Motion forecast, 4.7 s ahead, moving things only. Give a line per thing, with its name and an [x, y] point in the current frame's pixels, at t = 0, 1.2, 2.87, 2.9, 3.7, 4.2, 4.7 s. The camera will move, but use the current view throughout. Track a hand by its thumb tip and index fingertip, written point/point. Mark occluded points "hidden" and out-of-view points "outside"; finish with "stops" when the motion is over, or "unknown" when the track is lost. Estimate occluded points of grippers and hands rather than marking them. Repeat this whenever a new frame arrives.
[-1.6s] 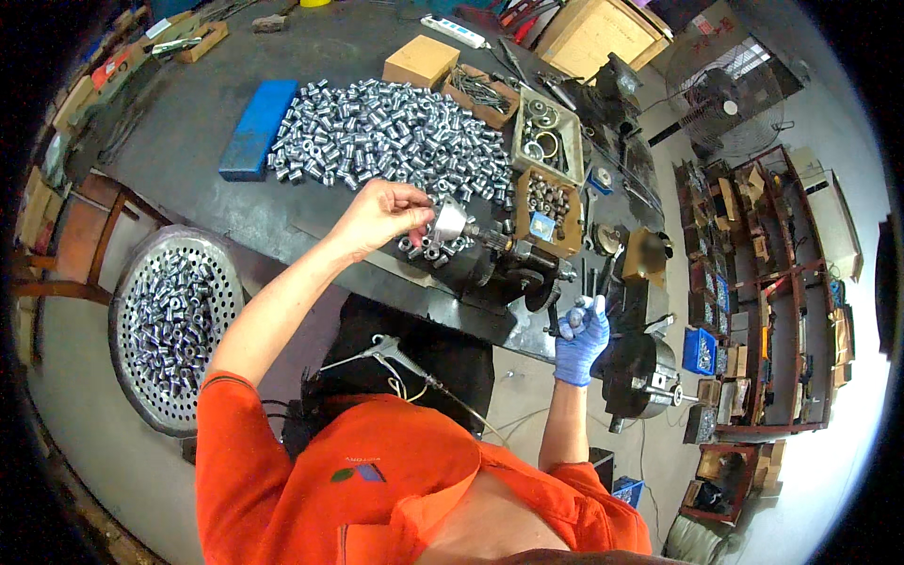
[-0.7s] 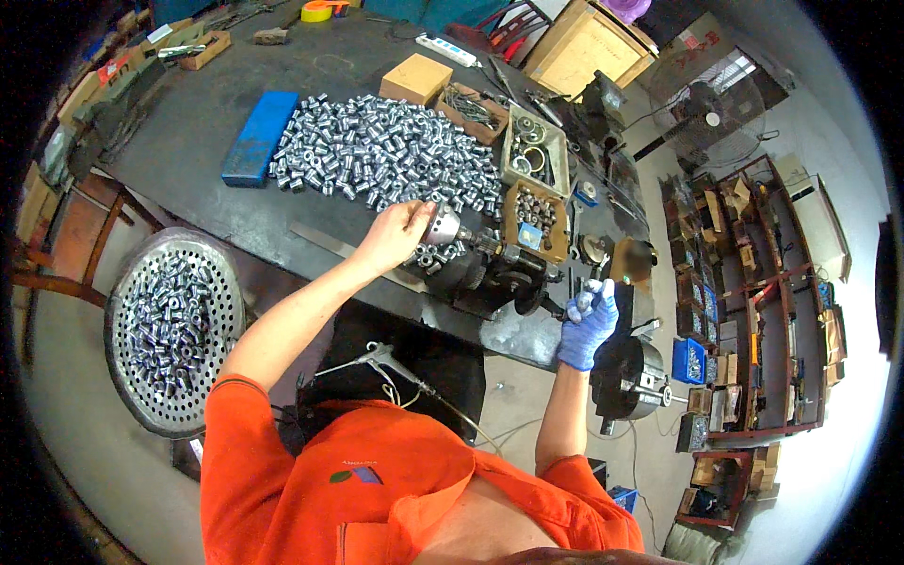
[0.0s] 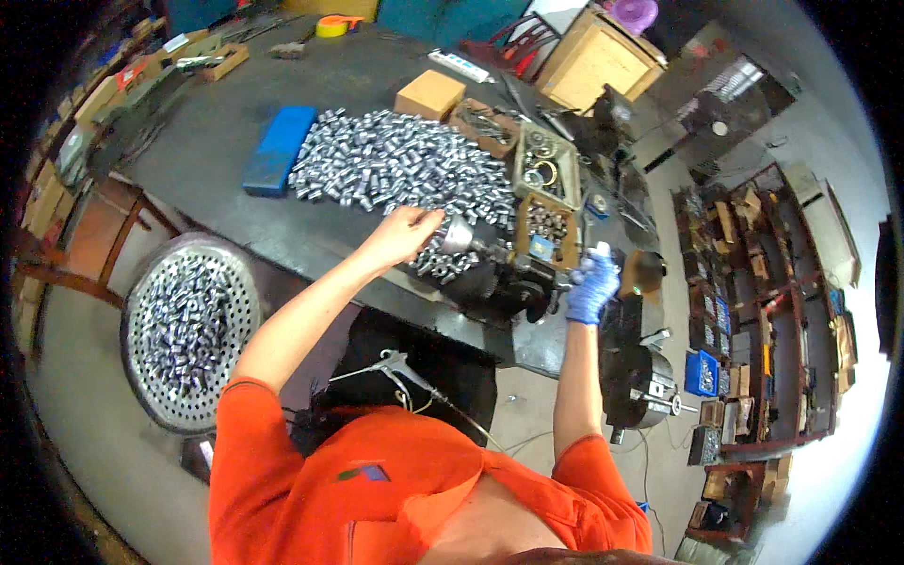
black hand crank of tapping machine: [568, 284] [558, 317] [552, 325] [552, 325] [576, 290] [552, 332] [569, 283]
left hand: [440, 214]/[431, 242] [336, 248]/[335, 235] [441, 228]/[446, 226] [443, 227]/[447, 228] [449, 222]/[434, 245] [450, 221]/[437, 236] [447, 217]/[436, 231]
right hand: [601, 247]/[596, 250] [581, 302]/[570, 303] [589, 312]/[571, 314] [588, 312]/[571, 313] [625, 255]/[610, 258] [590, 315]/[579, 319] [593, 253]/[582, 258]

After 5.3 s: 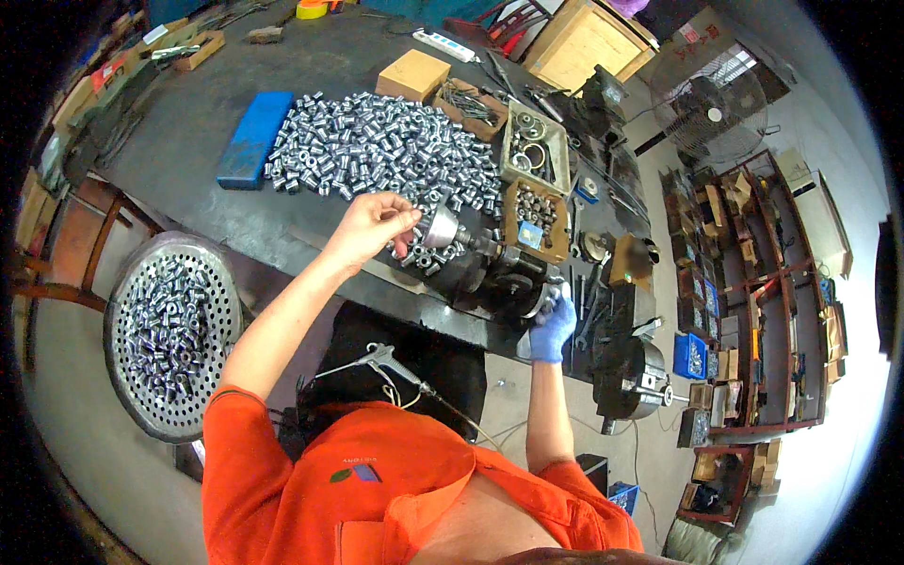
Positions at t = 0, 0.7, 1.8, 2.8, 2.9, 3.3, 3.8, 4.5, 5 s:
black hand crank of tapping machine: [541, 305] [544, 322] [541, 311] [565, 272] [557, 270] [537, 319] [548, 282] [539, 315] [560, 300]
small steel sleeve: [417, 220] [199, 271] hidden hidden hidden hidden hidden hidden hidden
left hand: [416, 212]/[416, 221] [206, 271]/[201, 257] [419, 219]/[425, 215] [423, 206]/[409, 223] [427, 203]/[411, 222] [429, 208]/[414, 223] [429, 203]/[412, 221] [409, 201]/[399, 231] [179, 281]/[176, 294]
right hand: [569, 287]/[555, 291] [590, 311]/[574, 311] [567, 293]/[555, 299] [605, 241]/[598, 238] [583, 237]/[575, 241] [581, 305]/[565, 307] [567, 255]/[555, 262] [569, 296]/[560, 298] [617, 286]/[603, 286]

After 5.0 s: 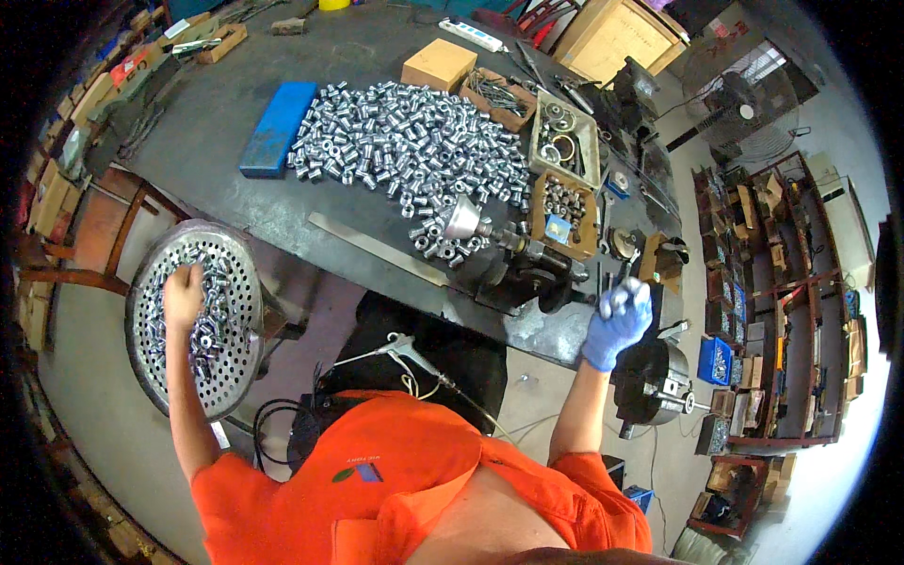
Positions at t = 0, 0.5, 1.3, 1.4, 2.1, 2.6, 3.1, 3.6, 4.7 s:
black hand crank of tapping machine: [586, 298] [571, 288] [567, 305] [567, 304] [567, 315] [567, 305] [575, 292] [594, 292] [592, 264]
small steel sleeve: hidden [411, 192] [414, 200] [418, 195] [448, 212] stops
left hand: [203, 266]/[200, 279] [421, 199]/[403, 195] [410, 220]/[409, 209] [421, 213]/[423, 201] [447, 209]/[453, 207] [449, 203]/[455, 206] [449, 206]/[454, 209] [451, 205]/[450, 213] [453, 197]/[451, 203]
right hand: [645, 286]/[630, 286] [595, 271]/[584, 273] [594, 291]/[581, 292] [595, 291]/[582, 293] [605, 298]/[589, 301] [598, 290]/[585, 296] [597, 279]/[584, 283] [653, 263]/[634, 262] [634, 237]/[623, 243]

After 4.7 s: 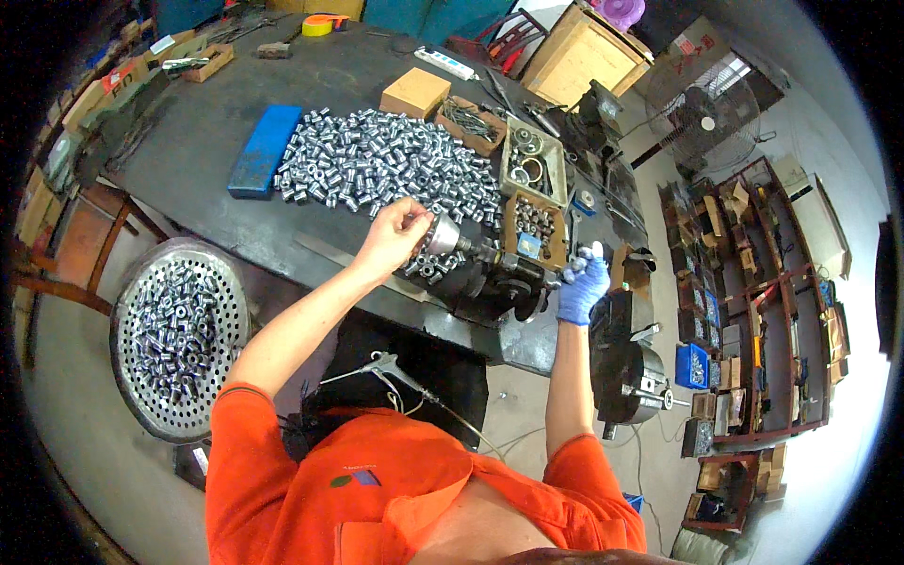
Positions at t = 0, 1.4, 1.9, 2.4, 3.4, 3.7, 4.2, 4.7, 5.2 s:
black hand crank of tapping machine: [562, 277] [538, 299] [539, 312] [537, 313] [543, 326] [563, 294] [539, 322] [544, 327] [544, 297]
small steel sleeve: hidden hidden [387, 239] [378, 243] [426, 232] stops
left hand: [431, 218]/[429, 224] [317, 256]/[313, 239] [386, 248]/[383, 237] [378, 252]/[376, 241] [423, 236]/[429, 225] [424, 220]/[414, 242] stops
right hand: [600, 248]/[590, 255] [559, 282]/[554, 288] [559, 300]/[549, 303] [557, 301]/[549, 307] [593, 314]/[575, 318] [614, 261]/[599, 261] [575, 307]/[560, 310] [596, 315]/[576, 314] [565, 272]/[553, 277]

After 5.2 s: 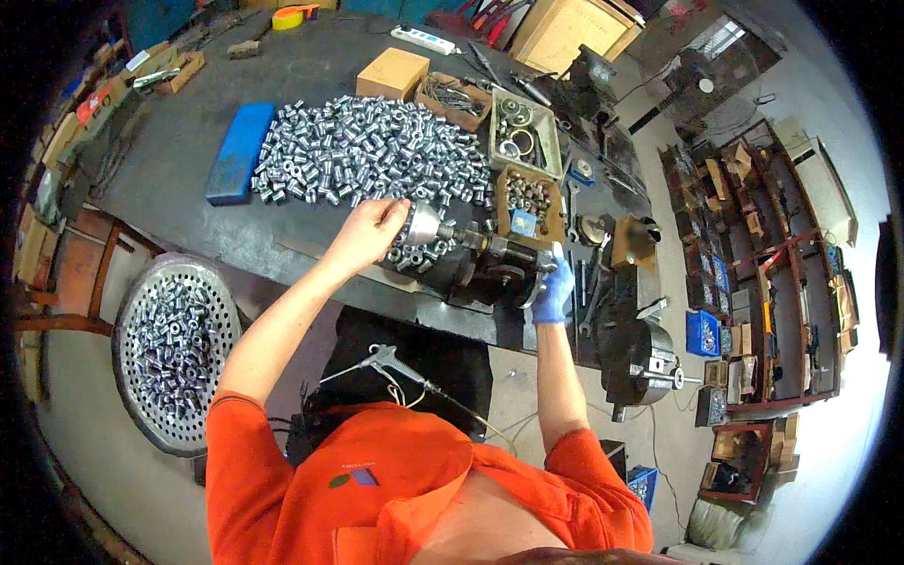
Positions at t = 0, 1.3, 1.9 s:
black hand crank of tapping machine: [542, 275] [545, 307] [539, 299]
left hand: [407, 204]/[399, 230] [187, 296]/[178, 282] [377, 254]/[382, 239]
right hand: [563, 248]/[551, 254] [599, 297]/[583, 294] [564, 284]/[553, 289]

